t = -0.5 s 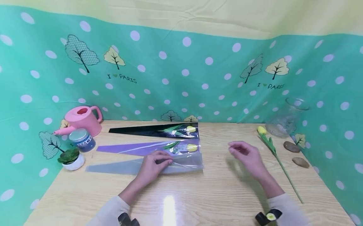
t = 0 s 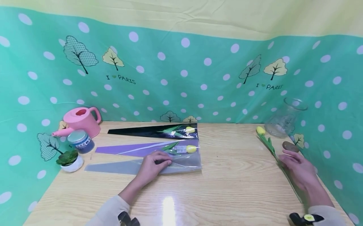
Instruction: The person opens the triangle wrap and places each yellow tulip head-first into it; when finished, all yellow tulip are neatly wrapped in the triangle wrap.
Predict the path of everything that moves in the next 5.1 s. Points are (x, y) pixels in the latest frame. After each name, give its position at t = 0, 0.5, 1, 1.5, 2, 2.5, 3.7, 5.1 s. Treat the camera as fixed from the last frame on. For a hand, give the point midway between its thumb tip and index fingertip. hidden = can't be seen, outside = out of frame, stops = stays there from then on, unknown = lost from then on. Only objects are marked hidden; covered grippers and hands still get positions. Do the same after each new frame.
yellow tulip with green stem: (276, 158) (277, 158) (273, 158) (263, 149) (244, 145) (234, 149) (215, 159) (211, 156)
right hand: (281, 155) (280, 161) (276, 160) (262, 153) (238, 148) (226, 152) (219, 153) (228, 149)

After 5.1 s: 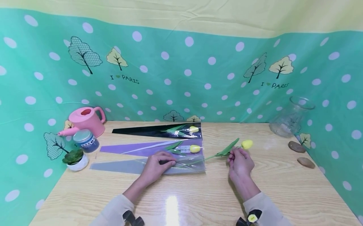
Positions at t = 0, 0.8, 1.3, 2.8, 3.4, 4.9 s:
yellow tulip with green stem: (216, 156) (204, 158) (199, 159) (193, 162) (193, 162) (171, 164)
right hand: (233, 148) (218, 155) (213, 157) (228, 157) (227, 159) (205, 164)

